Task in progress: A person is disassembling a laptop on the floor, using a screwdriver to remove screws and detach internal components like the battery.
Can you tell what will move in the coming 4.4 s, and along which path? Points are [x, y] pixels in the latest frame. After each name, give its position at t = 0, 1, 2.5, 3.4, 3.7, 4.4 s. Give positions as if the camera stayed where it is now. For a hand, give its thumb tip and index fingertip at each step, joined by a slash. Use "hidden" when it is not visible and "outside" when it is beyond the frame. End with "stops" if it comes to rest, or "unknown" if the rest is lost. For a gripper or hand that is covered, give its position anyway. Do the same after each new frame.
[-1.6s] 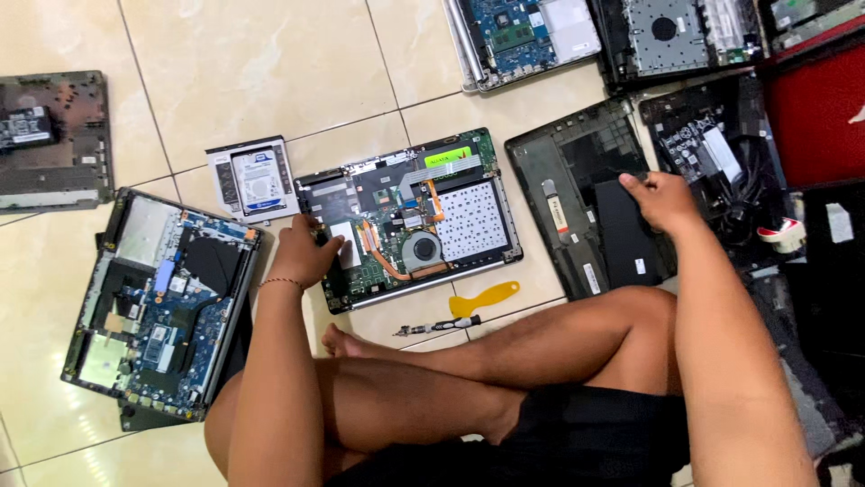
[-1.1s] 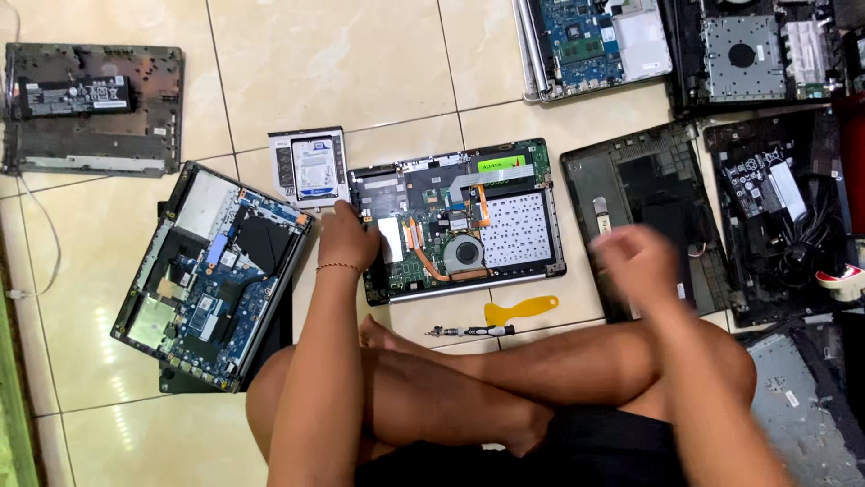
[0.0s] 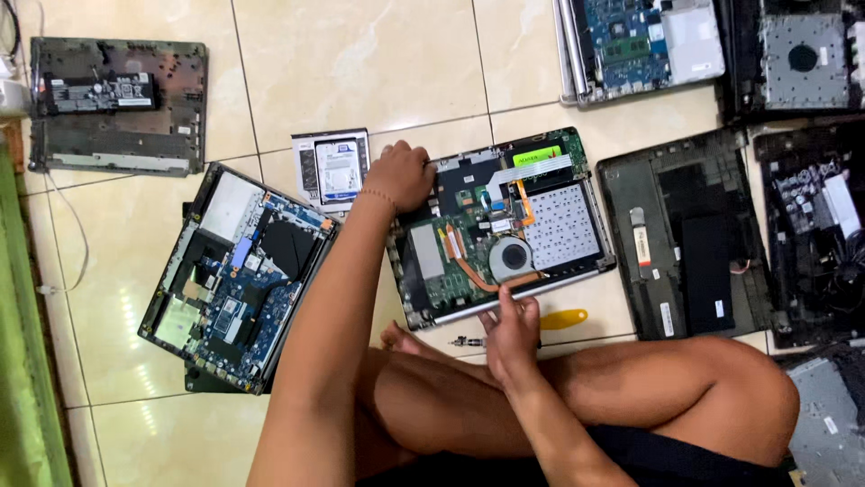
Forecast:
open laptop with green motherboard: [497, 226] [548, 240] [493, 236] [496, 229] stops
black and silver screwdriver: [473, 342] [473, 342] [473, 342] [544, 317] [604, 249] [604, 243]
left hand: [432, 166]/[425, 164] [567, 306]/[561, 308] [542, 310]/[535, 299] [404, 299]/[391, 297] [402, 294]/[394, 298] [408, 301]/[397, 305]
right hand: [504, 289]/[509, 293] [511, 167]/[534, 165] [567, 255]/[574, 225] [540, 336]/[528, 324] [590, 249]/[607, 252] [586, 247]/[604, 257]

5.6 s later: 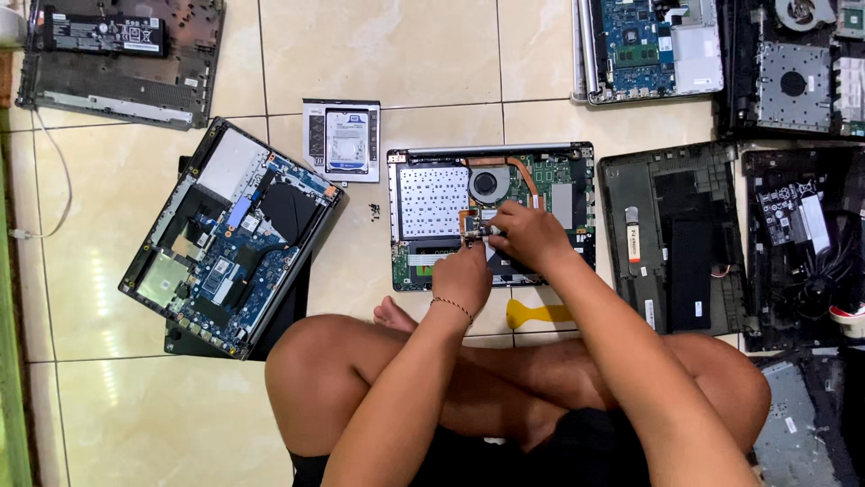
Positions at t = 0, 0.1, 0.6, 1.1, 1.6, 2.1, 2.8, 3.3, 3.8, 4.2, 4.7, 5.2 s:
black and silver screwdriver: [487, 233] [486, 233] [480, 236] [537, 232] [509, 228] [520, 226] [514, 227] [515, 225] [504, 229] [503, 234] [508, 224] [506, 226]
left hand: [487, 271]/[476, 251] [484, 270]/[477, 257] [481, 272]/[477, 264] [475, 260]/[477, 264] [471, 242]/[466, 230] [434, 201]/[429, 193] [467, 233]/[472, 212] [470, 235]/[472, 217] [470, 226]/[473, 218] [472, 224]/[474, 219] [476, 221]/[481, 218] [476, 222]/[481, 216]
right hand: [487, 239]/[495, 228] [486, 238]/[496, 228] [485, 234]/[497, 229] [526, 234]/[529, 231] [502, 237]/[507, 223] [513, 232]/[523, 215] [511, 232]/[507, 218] [498, 232]/[515, 226] [505, 235]/[501, 221] [498, 239]/[495, 225] [500, 226]/[502, 219] [498, 229]/[502, 222]

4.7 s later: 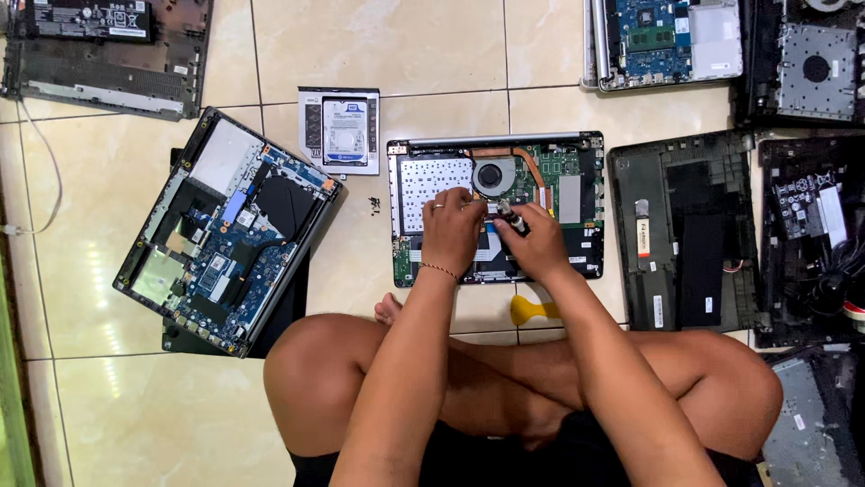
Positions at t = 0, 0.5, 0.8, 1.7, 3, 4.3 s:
black and silver screwdriver: [511, 218] [509, 220] [507, 216] [507, 219] [705, 208] [560, 250]
left hand: [478, 215]/[483, 212] [477, 216]/[483, 210] [479, 214]/[481, 206] [481, 213]/[482, 205] [486, 221]/[488, 206] [459, 217]/[458, 198]
right hand: [502, 221]/[504, 214] [500, 224]/[504, 216] [500, 220]/[506, 215] [500, 224]/[507, 214] [686, 210]/[697, 210] [550, 250]/[554, 241]

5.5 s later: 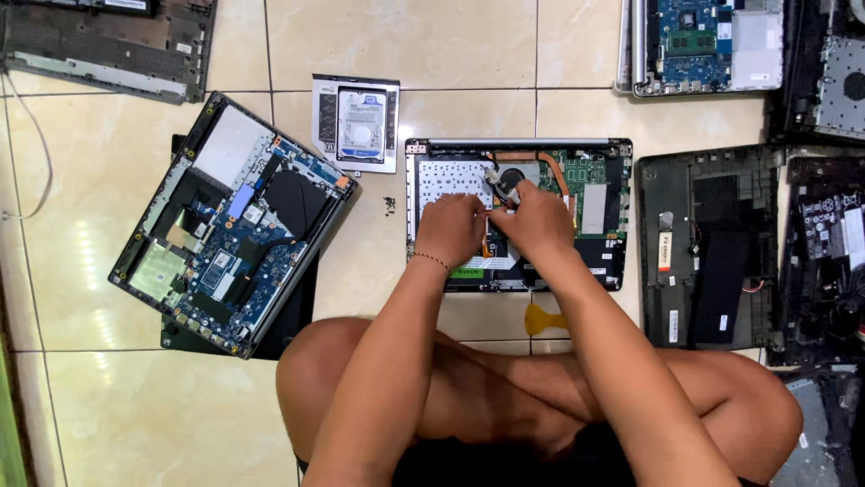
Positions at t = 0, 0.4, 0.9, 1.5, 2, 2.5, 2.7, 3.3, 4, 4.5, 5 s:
black and silver screwdriver: [504, 191] [508, 194] [622, 279] [557, 263] [557, 259] [539, 216] [536, 216] [533, 216] [572, 239] [554, 242] [548, 238]
left hand: [481, 216]/[480, 216] [480, 218]/[480, 216] [469, 229]/[470, 229] [494, 250]/[495, 248] [506, 245]/[492, 246] [503, 236]/[496, 220] [501, 236]/[494, 226] [498, 235]/[492, 226] [486, 289]/[469, 281] [488, 258]/[487, 235] [471, 261]/[476, 238]
right hand: [502, 212]/[514, 215] [507, 214]/[517, 211] [600, 290]/[609, 290] [549, 280]/[554, 264] [551, 267]/[552, 248] [530, 227]/[537, 212] [528, 227]/[535, 214] [526, 226]/[533, 212] [574, 252]/[572, 229] [549, 243]/[554, 238] [545, 239]/[552, 234]

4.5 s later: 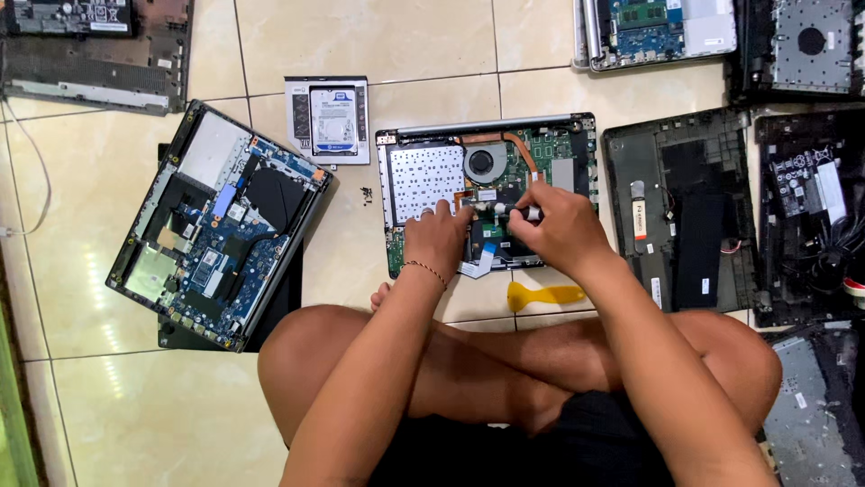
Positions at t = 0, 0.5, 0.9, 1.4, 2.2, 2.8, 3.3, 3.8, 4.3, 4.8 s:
black and silver screwdriver: [519, 212] [515, 211] [506, 211] [470, 214] [464, 205] [464, 207] [463, 206] [468, 208] [511, 208] [533, 206]
left hand: [463, 237]/[461, 216] [447, 242]/[451, 220] [448, 245]/[454, 218] [451, 239]/[456, 216] [452, 241]/[454, 212] [453, 241]/[455, 210] [453, 240]/[457, 211] [456, 241]/[456, 212] [464, 230]/[458, 211] [471, 216]/[475, 207]
right hand: [515, 213]/[519, 208] [512, 211]/[518, 206] [502, 211]/[506, 206] [487, 215]/[494, 218] [479, 202]/[471, 186] [482, 210]/[459, 182] [482, 209]/[463, 184] [477, 211]/[470, 188] [508, 211]/[515, 208] [535, 205]/[539, 202]

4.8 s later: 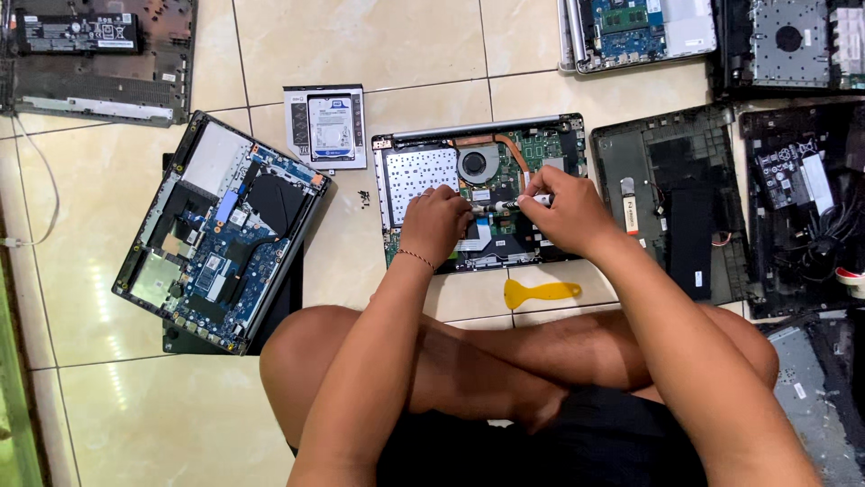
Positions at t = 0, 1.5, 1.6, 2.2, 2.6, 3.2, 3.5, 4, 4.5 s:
black and silver screwdriver: [523, 203] [534, 189] [522, 180] [510, 176] [525, 174] [578, 208] [566, 210] [550, 214] [550, 213]
left hand: [465, 216]/[468, 207] [428, 211]/[433, 196] [446, 218]/[457, 200] [448, 210]/[456, 188] [452, 207]/[464, 184] [458, 202]/[470, 191] [459, 202]/[469, 188] [463, 194]/[466, 183] [470, 193]/[476, 188]
right hand: [524, 201]/[528, 199] [539, 189]/[546, 181] [523, 182]/[530, 175] [510, 178]/[514, 171] [533, 173]/[534, 166] [592, 207]/[599, 202] [577, 209]/[583, 204] [563, 212]/[567, 207] [562, 210]/[567, 206]

